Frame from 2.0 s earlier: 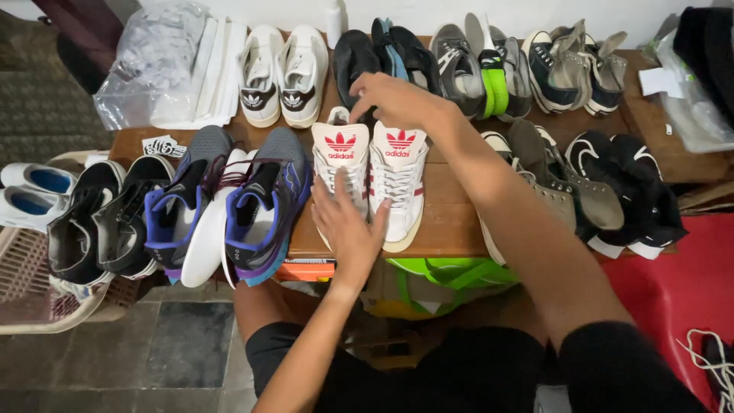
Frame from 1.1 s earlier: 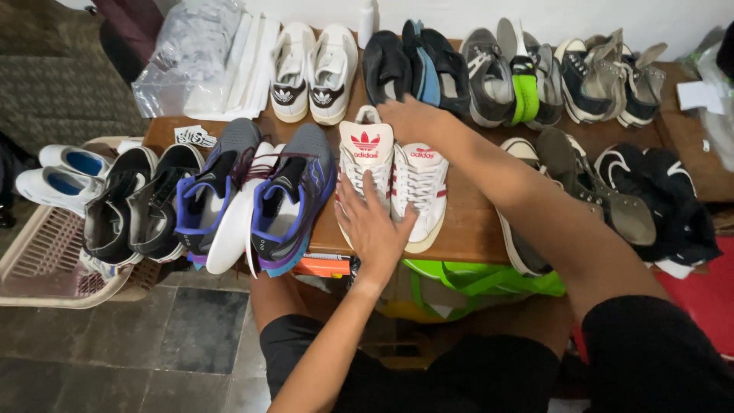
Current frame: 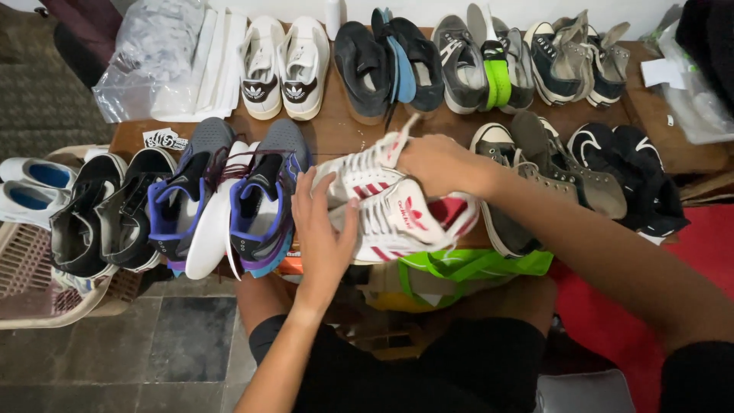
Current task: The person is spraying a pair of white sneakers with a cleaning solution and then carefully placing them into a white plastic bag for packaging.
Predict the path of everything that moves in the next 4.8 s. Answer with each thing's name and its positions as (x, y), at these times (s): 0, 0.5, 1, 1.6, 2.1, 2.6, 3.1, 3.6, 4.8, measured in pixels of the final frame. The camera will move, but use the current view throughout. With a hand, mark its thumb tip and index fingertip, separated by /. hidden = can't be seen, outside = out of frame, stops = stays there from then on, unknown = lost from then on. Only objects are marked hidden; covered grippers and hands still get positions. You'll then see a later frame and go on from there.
white sneaker with red stripes: (361, 174) (434, 180) (429, 179) (436, 178) (438, 178) (433, 178) (432, 179) stops
white sneaker with red stripes: (401, 224) (384, 194) (379, 195) (385, 192) (379, 186) stops
left hand: (356, 204)/(335, 176) (366, 199)/(352, 179) (363, 229)/(361, 234) (386, 221)/(391, 211) (404, 199)/(397, 210) (389, 207)/(391, 207) (410, 253)/(407, 235) (395, 240)/(391, 236) (359, 176)/(372, 163)
right hand: (411, 189)/(418, 183) (411, 184)/(430, 190) (406, 184)/(419, 199) (437, 236)/(424, 212) (444, 210)/(425, 199) (432, 206)/(422, 191) (433, 249)/(432, 212) (429, 257)/(445, 229) (452, 188)/(454, 179)

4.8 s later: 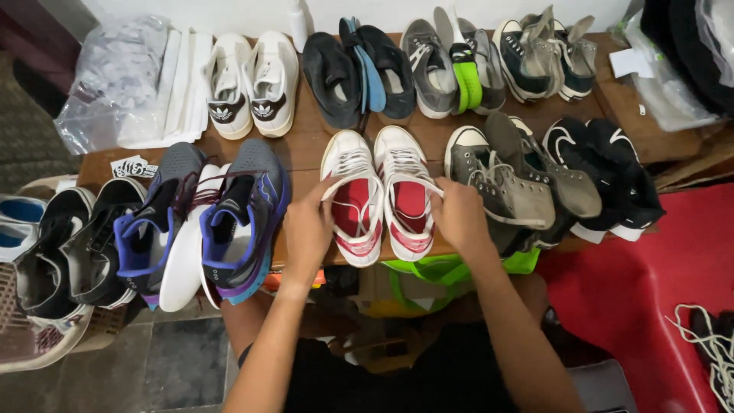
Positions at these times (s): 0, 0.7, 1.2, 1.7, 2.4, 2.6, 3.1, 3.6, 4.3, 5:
small white spray bottle: (298, 25) (298, 25) (302, 31) (316, 59) (360, 146) (381, 154) (435, 183) (417, 247) (416, 252) (483, 257)
left hand: (331, 193)/(343, 178) (322, 206)/(329, 181) (331, 196)/(335, 165) (332, 200)/(334, 169) (376, 167)/(350, 134) (393, 182)/(364, 152) (340, 178)/(348, 176) (337, 169)/(344, 172) stops
right hand: (430, 196)/(431, 186) (321, 56)/(313, 9) (312, 24)/outside outside (352, 166)/(341, 100) (364, 167)/(358, 125) (413, 191)/(425, 139) (397, 251)/(404, 213) (395, 261)/(403, 218) (459, 265)/(478, 219)

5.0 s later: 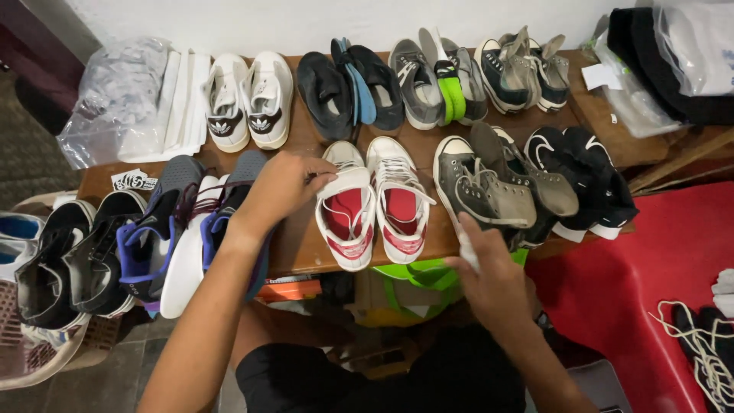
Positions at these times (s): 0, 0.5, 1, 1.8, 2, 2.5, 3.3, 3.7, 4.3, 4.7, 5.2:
small white spray bottle: (468, 249) (501, 164) (306, 13) (291, 38) (293, 38) (281, 32) stops
left hand: (331, 176)/(338, 175) (305, 177)/(320, 166) (304, 198)/(320, 182) (303, 184)/(321, 170) (305, 186)/(320, 172) (293, 184)/(293, 163) (164, 139)/(172, 138) (201, 140)/(181, 139) (163, 114)/(150, 119) (154, 116)/(160, 124) (172, 137)/(192, 130)
right hand: (448, 261)/(463, 216) (492, 152)/(514, 113) (297, 12)/outside (288, 38)/(293, 21) (285, 43)/(303, 15) (286, 104)/(291, 77) (343, 226)/(332, 213) (336, 231)/(328, 217) (333, 232)/(328, 217) stops

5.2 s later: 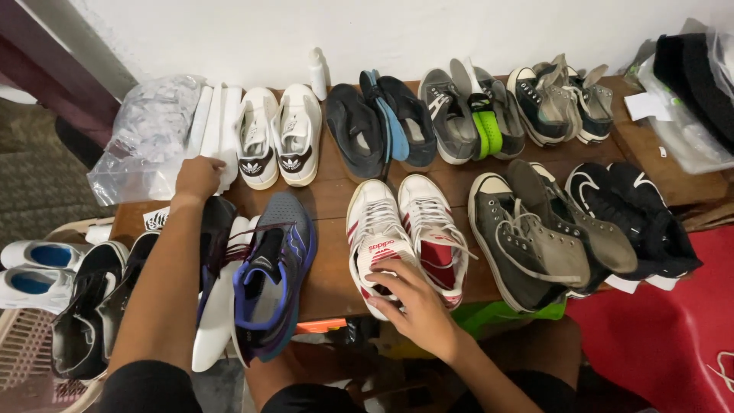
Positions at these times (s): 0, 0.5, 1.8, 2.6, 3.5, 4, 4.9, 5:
white plastic bag with blue print: hidden hidden (221, 135) (197, 114) (234, 134) (228, 131) (237, 126) (239, 126)
left hand: (205, 174)/(224, 165) (205, 172)/(210, 176) (214, 159)/(202, 156) (169, 94)/(172, 100) (235, 155)/(230, 145) (219, 160)/(190, 131) (222, 186)/(210, 156) (221, 187)/(216, 163)
right hand: (371, 297)/(367, 278) (372, 297)/(368, 277) (341, 267)/(342, 222) (336, 260)/(336, 218) (244, 135)/(254, 143) (252, 141)/(258, 139) (267, 105)/(273, 107) (251, 111)/(271, 89)

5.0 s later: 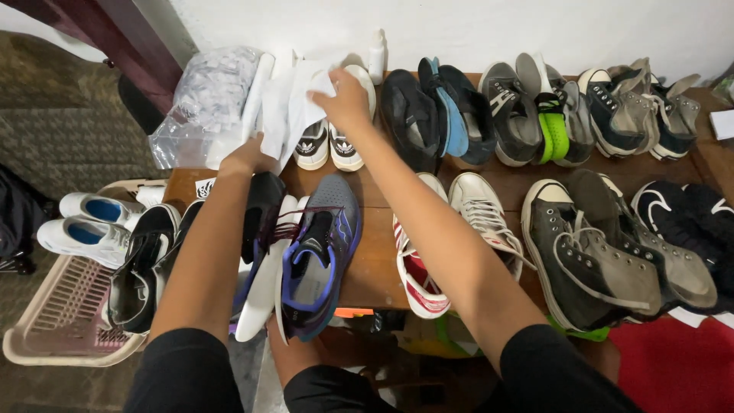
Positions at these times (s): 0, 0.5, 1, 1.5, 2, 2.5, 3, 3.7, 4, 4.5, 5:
white plastic bag with blue print: (294, 106) (294, 107) (295, 75) (385, 72) (409, 171) (411, 170) (396, 177) (392, 177) (390, 179) (406, 168) (439, 160)
left hand: (269, 166)/(265, 141) (270, 166)/(261, 133) (291, 129)/(266, 139) (266, 101)/(269, 115) (401, 147)/(390, 146) (476, 239)/(448, 216) (442, 194)/(435, 185) (452, 197)/(443, 180) (431, 213)/(431, 199) (444, 195)/(439, 192) (454, 199)/(450, 194)
right hand: (310, 91)/(330, 70) (309, 86)/(332, 93) (334, 43)/(352, 49) (464, 93)/(465, 93) (461, 239)/(459, 259) (443, 261)/(437, 262) (453, 246)/(448, 245) (465, 205)/(459, 204) (460, 219)/(461, 205) (467, 214)/(463, 203) (477, 212)/(469, 213)

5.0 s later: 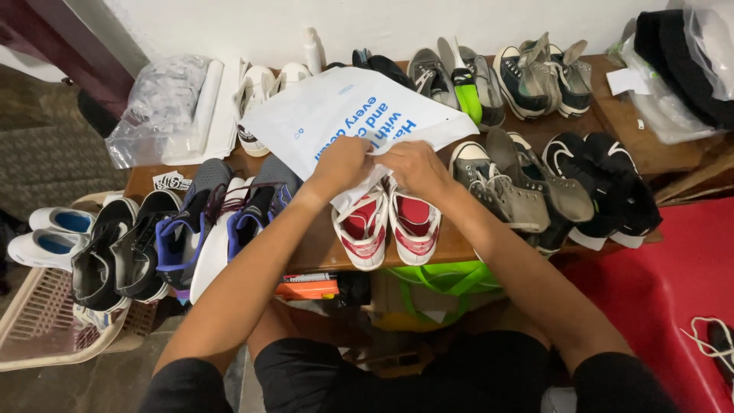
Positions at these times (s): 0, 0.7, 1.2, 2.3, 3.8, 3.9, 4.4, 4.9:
white plastic bag with blue print: (350, 124) (354, 119) (351, 117) (372, 109) (372, 103) (373, 99) (369, 91) (372, 82)
left hand: (370, 158)/(369, 155) (374, 151)/(379, 146) (351, 136)/(346, 125) (376, 152)/(391, 135) (321, 130)/(329, 128) (327, 123)/(330, 124) (318, 111)/(320, 119) (322, 127)/(325, 112)
right hand: (386, 164)/(381, 167) (383, 160)/(380, 158) (377, 173)/(377, 174) (385, 155)/(380, 148) (434, 109)/(429, 102) (427, 103)/(432, 97) (419, 99)/(426, 111) (425, 108)/(446, 95)

